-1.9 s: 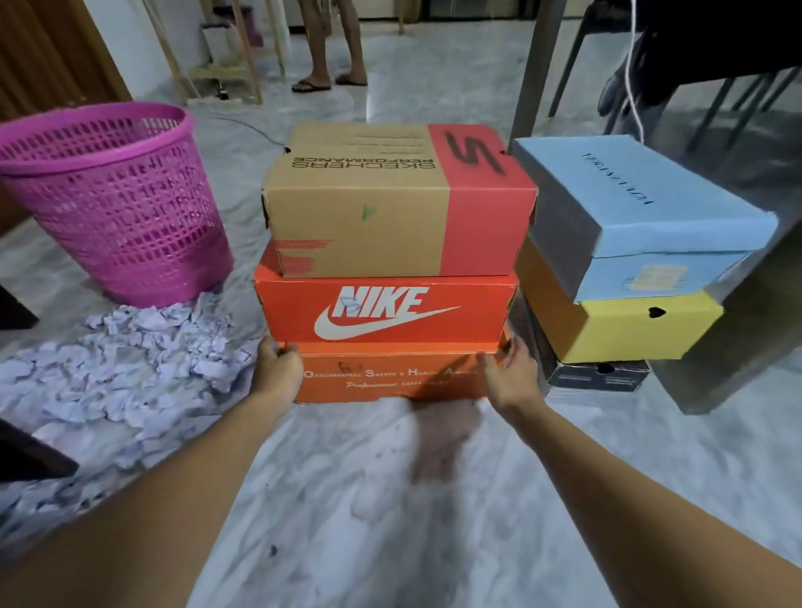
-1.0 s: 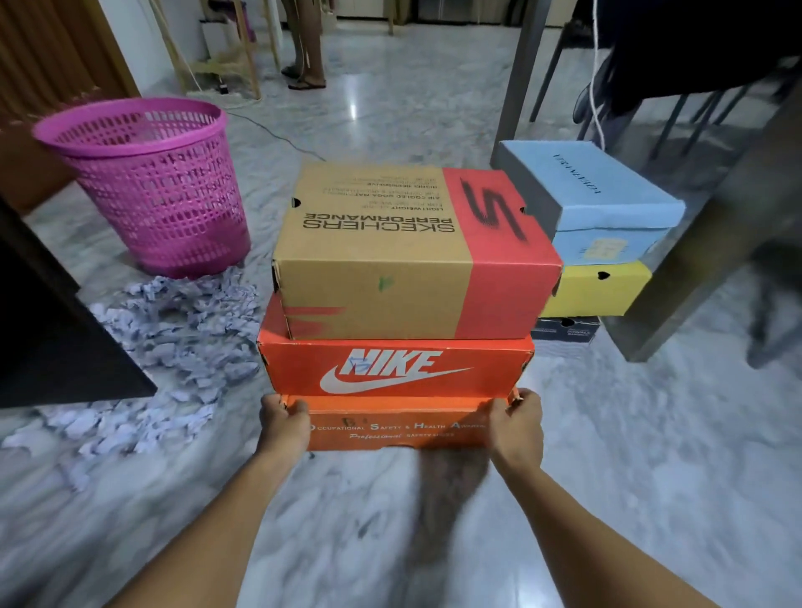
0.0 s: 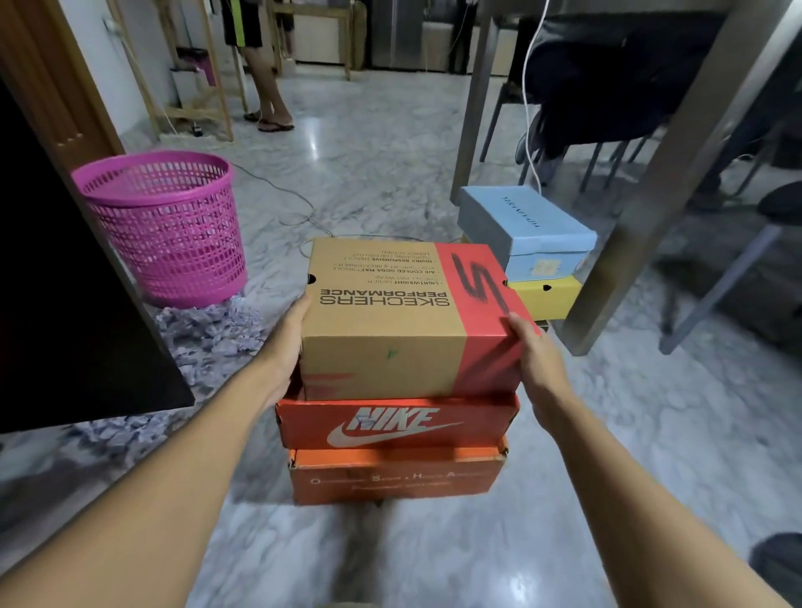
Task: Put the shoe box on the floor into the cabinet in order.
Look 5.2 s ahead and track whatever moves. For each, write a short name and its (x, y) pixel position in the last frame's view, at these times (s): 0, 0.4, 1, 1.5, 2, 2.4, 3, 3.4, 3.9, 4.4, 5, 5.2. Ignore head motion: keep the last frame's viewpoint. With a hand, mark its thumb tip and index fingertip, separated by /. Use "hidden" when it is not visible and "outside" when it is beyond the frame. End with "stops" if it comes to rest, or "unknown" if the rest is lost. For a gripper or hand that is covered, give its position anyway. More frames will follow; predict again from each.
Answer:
tan and red Skechers shoe box: (409, 320) (360, 314) outside hidden hidden hidden hidden hidden hidden hidden hidden hidden
red Nike shoe box: (396, 421) (396, 421) (396, 421) (396, 421) (396, 421) (396, 421) (396, 421) (396, 421) (396, 421) (400, 366) (403, 368) (401, 326)
left hand: (309, 292)/(342, 305) (237, 307)/(263, 320) unknown
right hand: (510, 311)/(498, 319) (481, 289)/(474, 282) (222, 227)/(203, 238) unknown

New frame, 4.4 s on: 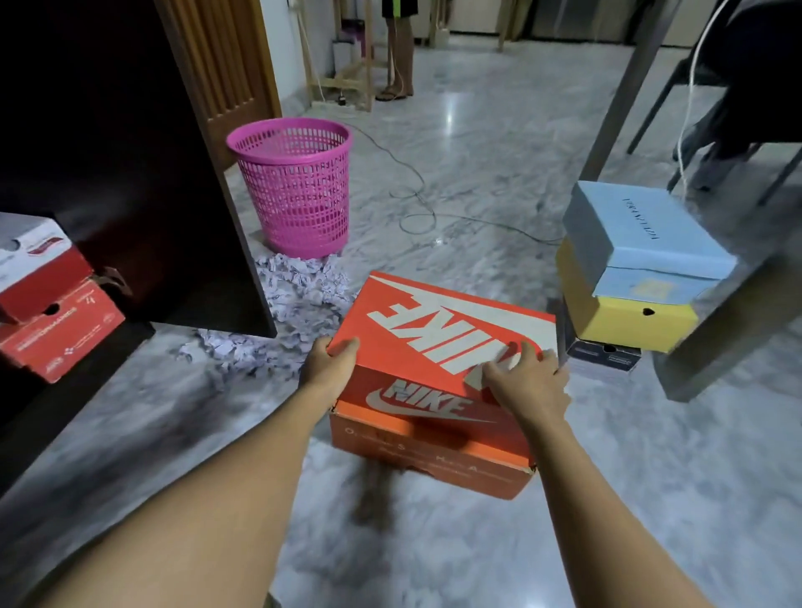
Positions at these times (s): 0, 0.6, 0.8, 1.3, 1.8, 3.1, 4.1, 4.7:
red Nike shoe box: (441, 351) (441, 353) (439, 312) (197, 184) hidden hidden hidden hidden
left hand: (355, 336)/(341, 344) (338, 332)/(355, 354) (324, 291)/(332, 304) outside/(44, 216) unknown
right hand: (489, 361)/(522, 345) (533, 360)/(530, 351) (550, 319)/(552, 301) (397, 209)/(414, 167) outside outside (108, 278)/(117, 249) (476, 406)/(483, 388)

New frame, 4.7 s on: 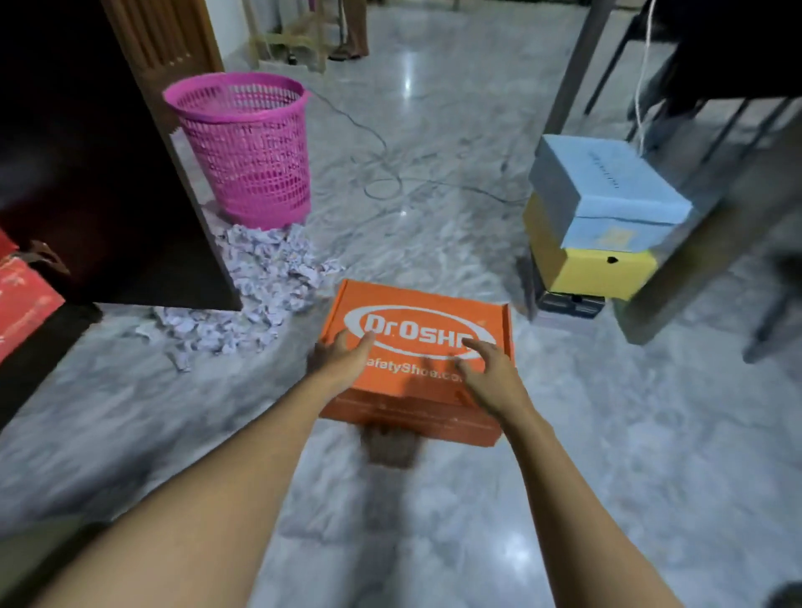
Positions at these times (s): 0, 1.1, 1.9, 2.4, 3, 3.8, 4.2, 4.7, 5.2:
orange Dr. Osha shoe box: (416, 361) (426, 353) (57, 82) hidden hidden hidden hidden hidden hidden
left hand: (371, 333)/(345, 334) (323, 328)/(338, 348) outside unknown
right hand: (456, 360)/(461, 343) (514, 351)/(521, 336) (314, 51)/(292, 52) outside unknown

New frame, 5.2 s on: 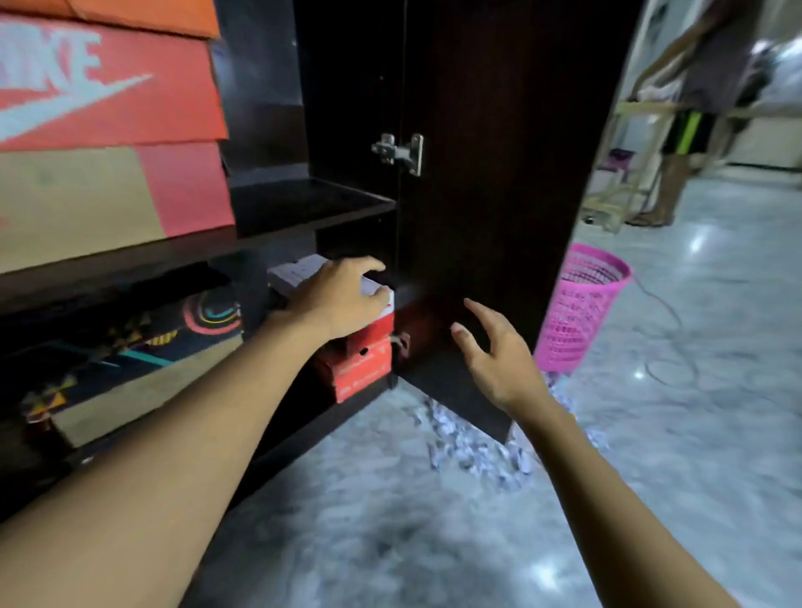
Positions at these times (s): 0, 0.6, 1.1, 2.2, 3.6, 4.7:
light blue Veranevada shoe box: hidden outside outside outside outside (749, 490)
left hand: (387, 289)/(386, 267) (750, 482)/(744, 460) outside outside outside/(801, 557) (708, 435)/(699, 463)
right hand: (454, 326)/(465, 298) (798, 543)/outside outside outside outside outside

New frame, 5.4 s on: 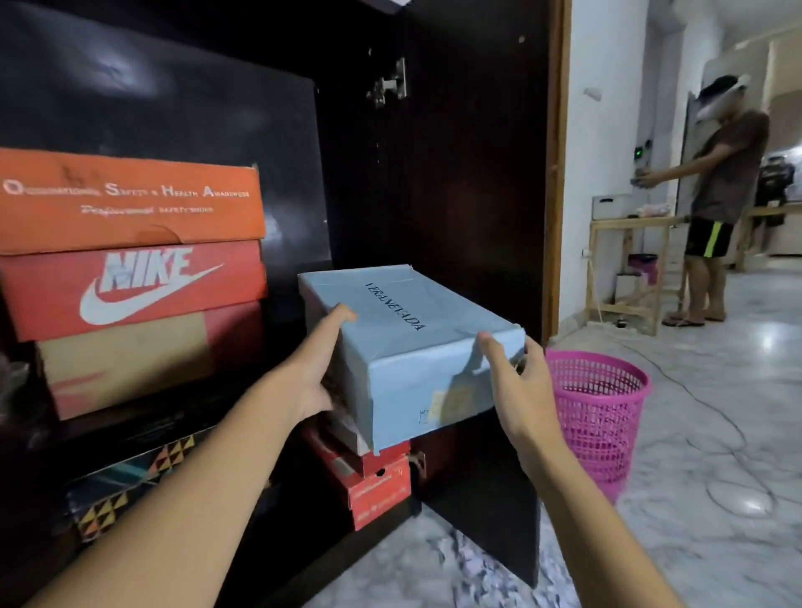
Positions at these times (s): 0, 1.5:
light blue Veranevada shoe box: (407, 349) (331, 303)
left hand: (363, 317)/(368, 341) (323, 291)/(318, 295)
right hand: (486, 333)/(502, 324) (331, 335)/(360, 308)

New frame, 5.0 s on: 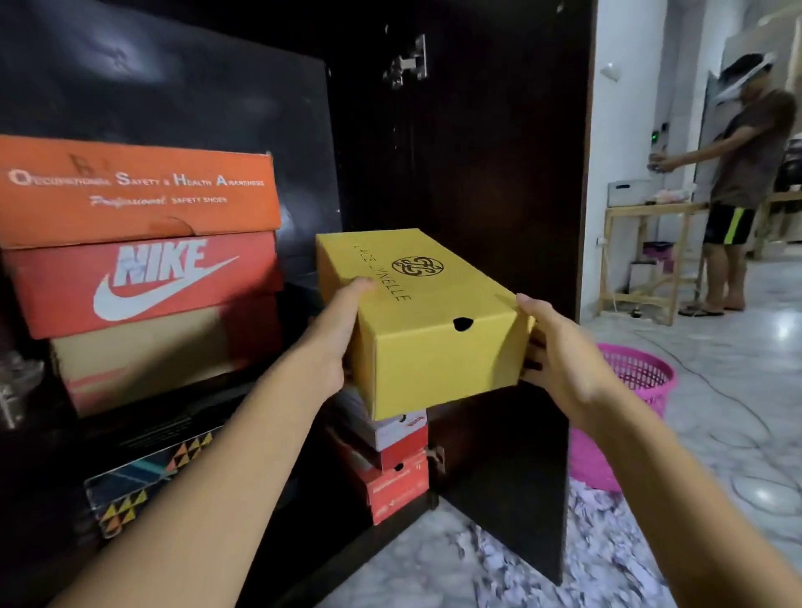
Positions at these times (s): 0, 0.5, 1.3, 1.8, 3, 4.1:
yellow Lace Lynelle shoe box: (420, 316) (378, 260) (354, 250) (360, 262) stops
left hand: (382, 282)/(384, 303) (361, 238)/(352, 268) (356, 237)/(345, 230) (382, 295)/(363, 274) outside outside
right hand: (522, 299)/(502, 300) (398, 281)/(427, 259) (367, 292)/(388, 257) (443, 362)/(458, 329) outside outside

